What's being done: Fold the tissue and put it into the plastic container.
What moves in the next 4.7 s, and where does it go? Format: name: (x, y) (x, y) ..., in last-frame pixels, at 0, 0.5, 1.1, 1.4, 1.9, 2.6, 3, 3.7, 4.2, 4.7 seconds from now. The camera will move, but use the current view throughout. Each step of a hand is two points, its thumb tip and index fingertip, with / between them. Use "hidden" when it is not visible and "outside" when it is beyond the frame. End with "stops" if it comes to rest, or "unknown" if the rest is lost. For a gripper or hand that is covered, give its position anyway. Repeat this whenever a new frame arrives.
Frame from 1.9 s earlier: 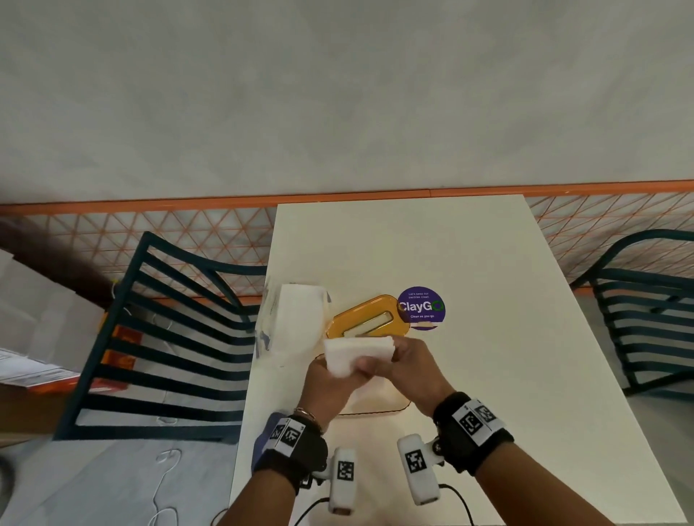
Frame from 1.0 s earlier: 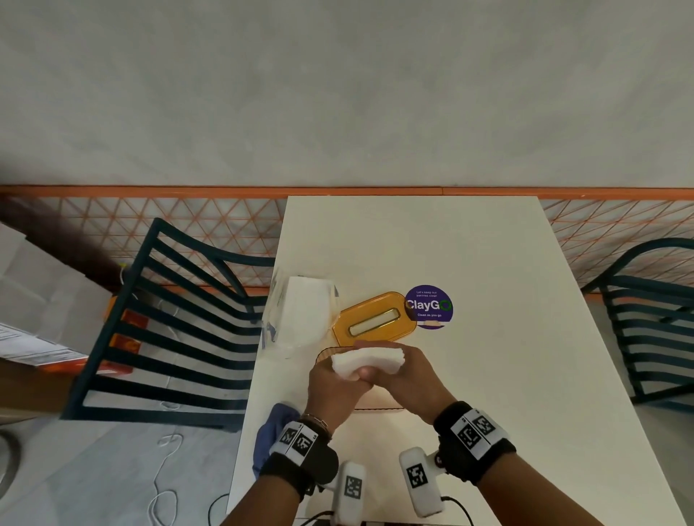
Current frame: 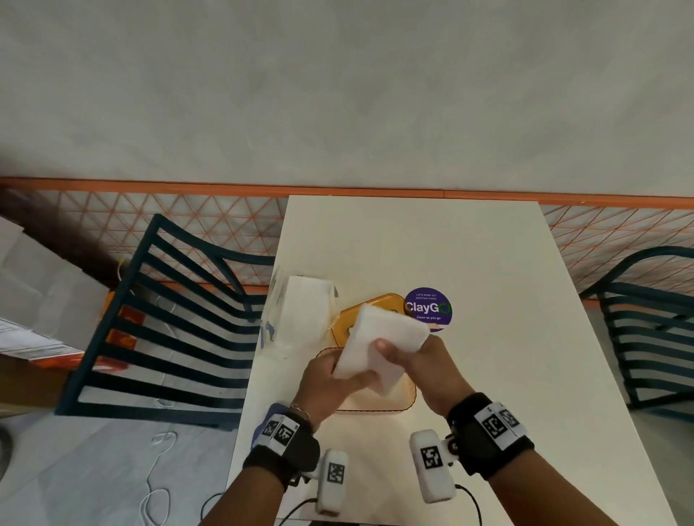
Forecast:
white tissue: (376, 343) (366, 377) (367, 380) (366, 380) (363, 381) (363, 381) (363, 381) (363, 381) hidden hidden
white tissue: (306, 308) (306, 308) (306, 308) (306, 308) (306, 308) (306, 308) (306, 308) (336, 315) (361, 366) (364, 375)
left hand: (376, 373)/(363, 360) (340, 371)/(332, 369) (342, 373)/(327, 350) (341, 374)/(333, 344) (341, 357)/(343, 346) (308, 336)/(279, 313) (312, 325)/(283, 317) (321, 328)/(315, 317) (357, 361)/(335, 346) (336, 379)/(323, 341)
right hand: (380, 344)/(381, 327) (393, 381)/(403, 384) (390, 383)/(404, 374) (394, 379)/(399, 355) (398, 375)/(391, 354) (413, 381)/(415, 368) (413, 381)/(415, 368) (358, 360)/(385, 307) (365, 379)/(364, 360) (390, 370)/(392, 372)

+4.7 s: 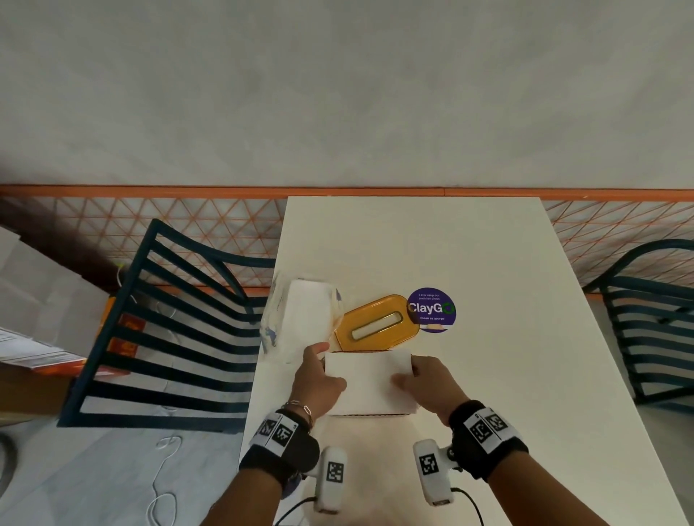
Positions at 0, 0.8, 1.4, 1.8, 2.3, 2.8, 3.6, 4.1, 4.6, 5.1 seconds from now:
white tissue: (307, 311) (307, 311) (307, 311) (307, 311) (309, 302) (353, 363) (368, 371) stops
left hand: (341, 384)/(326, 345) (350, 393)/(357, 372) (303, 328)/(282, 308) (304, 338)/(279, 311) (306, 311)/(300, 308) (328, 363)/(328, 338) (356, 383)/(348, 364) stops
right hand: (395, 374)/(397, 375) (405, 387)/(396, 363) (415, 371)/(414, 357) (415, 371)/(415, 359) (408, 371)/(413, 354) (369, 374)/(357, 358) (397, 361)/(411, 329) (401, 350)/(402, 323) (400, 338)/(404, 326) (391, 346)/(397, 329)

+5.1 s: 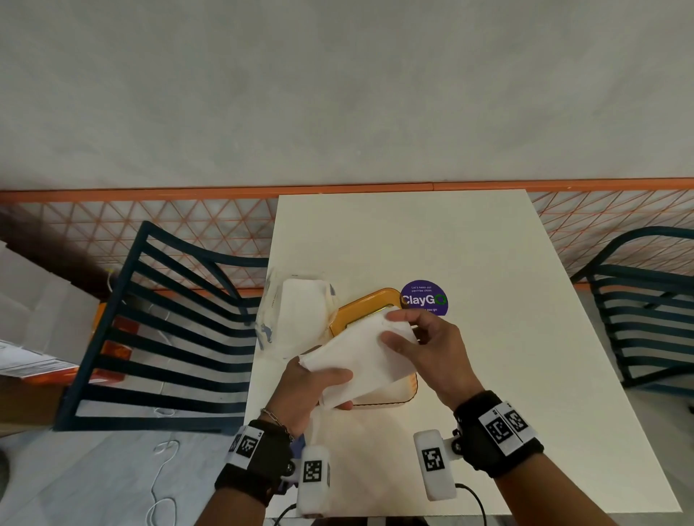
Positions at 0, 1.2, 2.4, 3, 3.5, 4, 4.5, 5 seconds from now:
white tissue: (359, 356) (363, 358) (366, 373) (369, 376) (367, 376) (367, 376) (367, 376) hidden
white tissue: (303, 310) (303, 310) (303, 310) (303, 310) (303, 310) (303, 310) (307, 299) (355, 363)
left hand: (354, 375)/(341, 351) (349, 370)/(340, 352) (334, 366)/(323, 346) (342, 386)/(347, 353) (339, 346)/(337, 333) (309, 330)/(277, 312) (300, 313)/(291, 310) (337, 368)/(338, 346)
right hand: (385, 334)/(391, 317) (408, 328)/(394, 327) (404, 375)/(401, 354) (406, 383)/(403, 372) (398, 379)/(395, 354) (417, 371)/(414, 357) (415, 371)/(415, 357) (371, 348)/(362, 342)

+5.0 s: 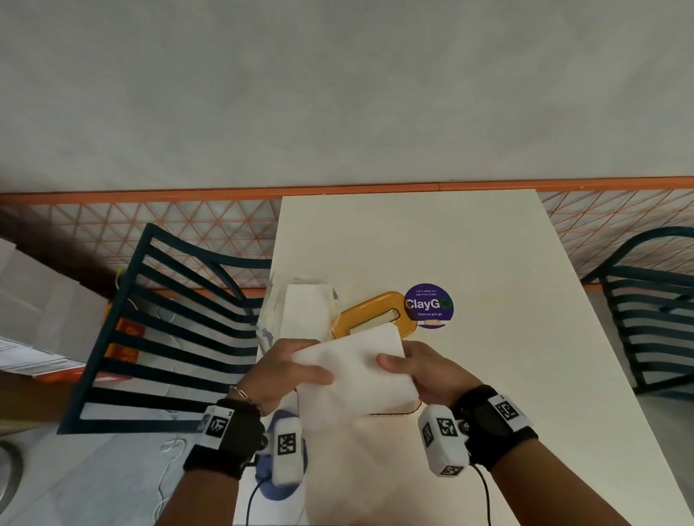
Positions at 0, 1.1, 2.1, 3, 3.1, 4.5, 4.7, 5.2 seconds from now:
white tissue: (354, 376) (373, 377) (369, 381) (363, 389) (363, 389) (363, 389) (363, 389) hidden
white tissue: (307, 310) (307, 310) (307, 310) (307, 310) (307, 310) (315, 328) (340, 355) (372, 380)
left hand: (336, 378)/(338, 355) (350, 391)/(346, 366) (339, 377)/(326, 346) (311, 327)/(309, 317) (304, 322)/(295, 309) (302, 323)/(300, 314) (319, 346)/(317, 327) (359, 394)/(354, 367)
right hand: (371, 359)/(363, 350) (395, 390)/(391, 371) (400, 379)/(411, 357) (411, 383)/(409, 356) (413, 381)/(411, 356) (365, 372)/(390, 321) (363, 366)/(360, 341) (389, 397)/(387, 369)

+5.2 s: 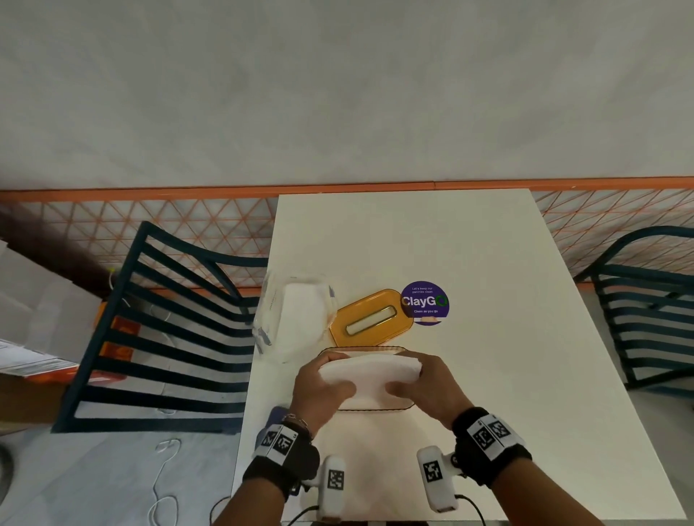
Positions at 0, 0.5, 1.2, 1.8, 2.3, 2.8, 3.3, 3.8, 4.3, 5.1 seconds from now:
white tissue: (303, 314) (303, 314) (303, 314) (303, 314) (303, 314) (303, 314) (303, 314) (312, 300) (363, 369) (365, 377)
left hand: (357, 389)/(352, 362) (340, 366)/(327, 348) (341, 366)/(323, 338) (353, 395)/(354, 361) (351, 387)/(348, 357) (307, 339)/(280, 317) (307, 341)/(276, 321) (309, 318)/(303, 309) (343, 379)/(346, 357) (345, 388)/(344, 374)
right hand: (387, 391)/(384, 364) (397, 368)/(395, 370) (392, 369)/(401, 353) (395, 397)/(382, 362) (394, 389)/(385, 357) (422, 376)/(413, 359) (428, 380)/(413, 362) (389, 366)/(403, 333) (383, 390)/(382, 366) (395, 387)/(385, 365)

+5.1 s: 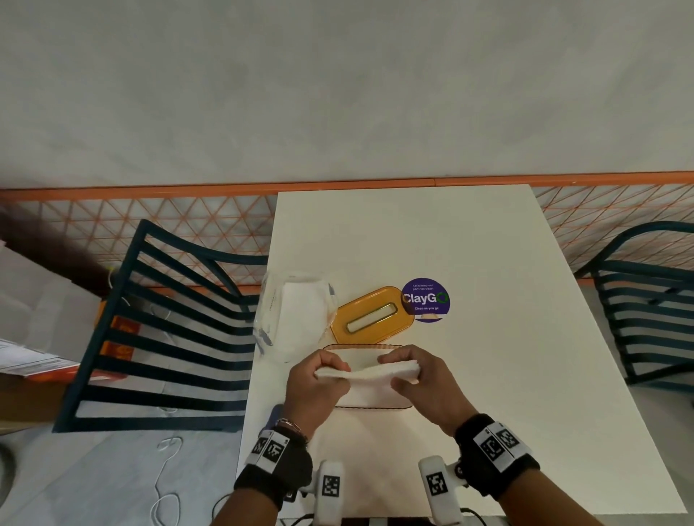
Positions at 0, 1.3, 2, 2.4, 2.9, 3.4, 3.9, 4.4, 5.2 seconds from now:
white tissue: (303, 312) (303, 312) (303, 312) (303, 312) (303, 312) (303, 312) (303, 312) (303, 312) (280, 303)
left hand: (347, 386)/(346, 371) (343, 370)/(325, 338) (338, 393)/(356, 359) (334, 391)/(350, 362) (332, 398)/(347, 364) (303, 322)/(290, 309) (308, 339)/(272, 318) (311, 333)/(272, 322) (291, 316)/(284, 306)
right hand: (397, 385)/(387, 363) (399, 388)/(407, 349) (389, 397)/(378, 366) (391, 396)/(381, 364) (400, 390)/(386, 359) (407, 366)/(401, 345) (423, 372)/(413, 356) (422, 371)/(412, 355) (402, 401)/(409, 349)

